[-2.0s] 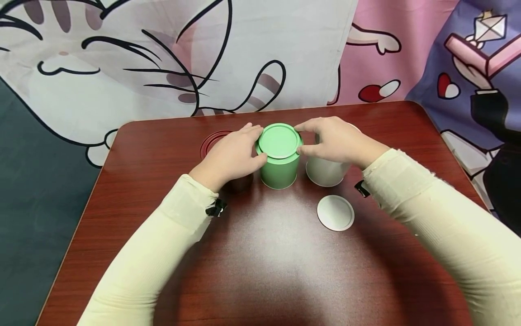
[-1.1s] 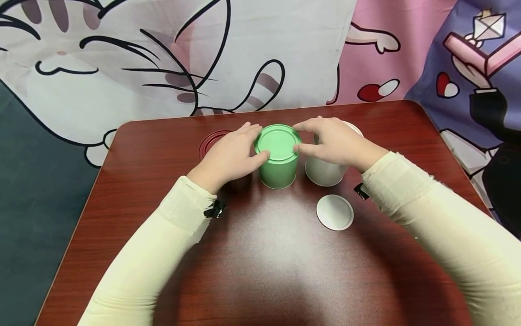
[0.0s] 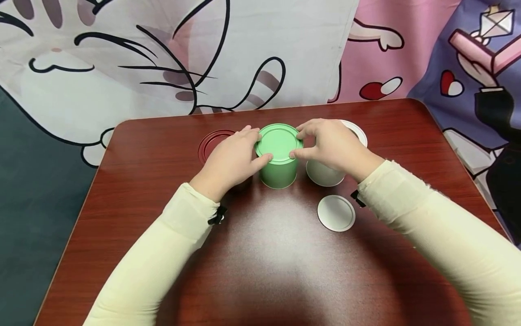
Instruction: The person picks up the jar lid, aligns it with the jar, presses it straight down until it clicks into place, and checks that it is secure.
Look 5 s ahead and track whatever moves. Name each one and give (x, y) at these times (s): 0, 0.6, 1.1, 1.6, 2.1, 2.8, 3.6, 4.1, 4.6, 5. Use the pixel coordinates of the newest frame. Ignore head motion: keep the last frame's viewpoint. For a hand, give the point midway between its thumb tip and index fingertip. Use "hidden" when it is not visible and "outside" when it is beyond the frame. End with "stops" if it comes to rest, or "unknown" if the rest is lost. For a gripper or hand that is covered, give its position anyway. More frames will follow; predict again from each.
left hand: (265, 145) (266, 150) (266, 145) (271, 151) (271, 158) (285, 175) (295, 192) (303, 203) (316, 214) (320, 217)
right hand: (295, 148) (292, 149) (295, 147) (300, 147) (308, 154) (316, 166) (328, 183) (334, 196) (338, 206) (344, 211)

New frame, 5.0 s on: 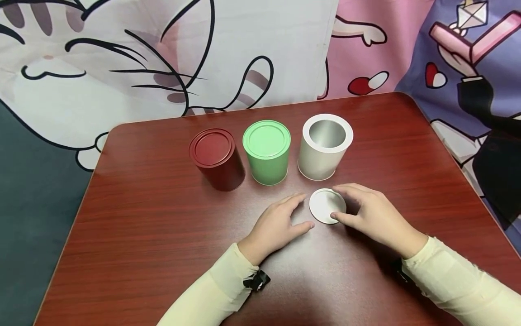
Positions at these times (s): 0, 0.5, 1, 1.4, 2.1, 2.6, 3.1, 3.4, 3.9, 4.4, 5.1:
white round lid: (327, 206) (328, 206) (328, 205) (327, 205) (326, 201) (329, 195) (332, 186) (334, 179) (333, 160) (330, 149) (330, 139)
left hand: (310, 210) (316, 213) (317, 211) (316, 211) (315, 206) (318, 198) (317, 192) (319, 184) (319, 165) (316, 153) (316, 142)
right hand: (333, 203) (338, 207) (341, 209) (341, 207) (341, 204) (346, 200) (354, 193) (357, 186) (357, 167) (351, 153) (348, 143)

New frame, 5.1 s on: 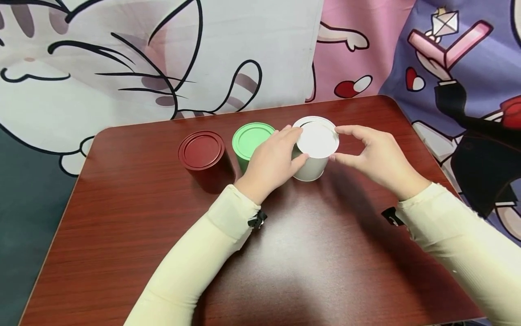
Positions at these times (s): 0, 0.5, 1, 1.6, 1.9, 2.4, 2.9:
left hand: (304, 143) (305, 136) stops
right hand: (334, 143) (333, 136) (331, 135) (330, 134) (330, 133) (327, 136) (326, 137)

